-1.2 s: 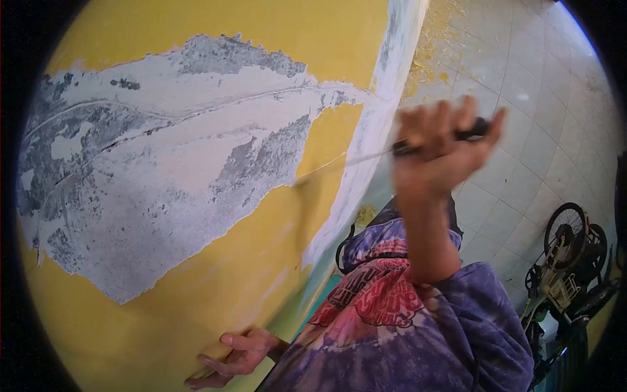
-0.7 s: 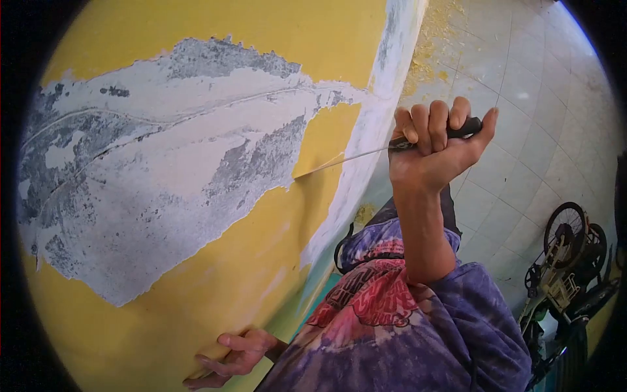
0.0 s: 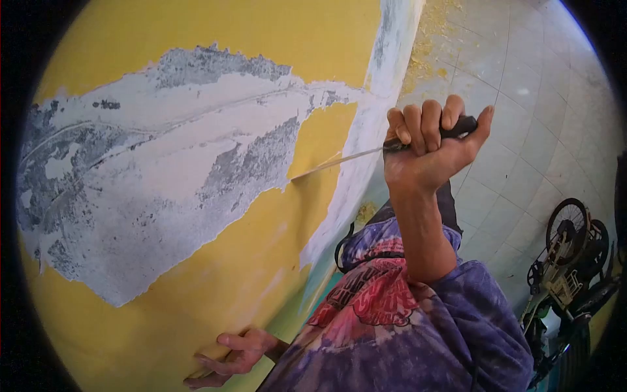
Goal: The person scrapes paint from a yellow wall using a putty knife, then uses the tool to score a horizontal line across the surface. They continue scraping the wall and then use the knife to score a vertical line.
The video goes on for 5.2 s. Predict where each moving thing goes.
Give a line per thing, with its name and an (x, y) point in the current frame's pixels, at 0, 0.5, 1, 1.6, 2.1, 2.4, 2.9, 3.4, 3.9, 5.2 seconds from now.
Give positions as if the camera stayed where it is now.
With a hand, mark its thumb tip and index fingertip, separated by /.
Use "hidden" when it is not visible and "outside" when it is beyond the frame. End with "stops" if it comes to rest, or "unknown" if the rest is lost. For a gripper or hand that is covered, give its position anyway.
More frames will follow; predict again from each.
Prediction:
putty knife with black handle: (386, 147) (386, 147) (398, 144) (402, 143) (400, 146) (386, 152) (381, 153) (368, 164) (379, 155) (365, 169)
right hand: (498, 115)/(454, 133) (490, 108)/(446, 131) (499, 116)/(456, 131) (508, 112)/(473, 129) (522, 123)/(470, 129) (529, 126)/(478, 128) (538, 116)/(481, 123) (519, 105)/(456, 129) (530, 111)/(471, 131) (496, 114)/(434, 140)

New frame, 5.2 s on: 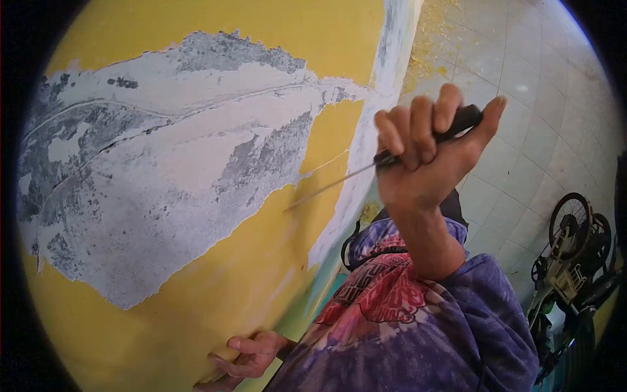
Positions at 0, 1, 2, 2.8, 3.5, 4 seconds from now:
putty knife with black handle: (380, 161) (400, 140) (401, 138) (402, 137) (401, 140) (402, 143)
left hand: (226, 345)/(206, 354) (226, 342)/(204, 351) (227, 343)/(204, 353) (228, 343)/(205, 355) (228, 346)/(204, 357) (286, 333)/(265, 343)

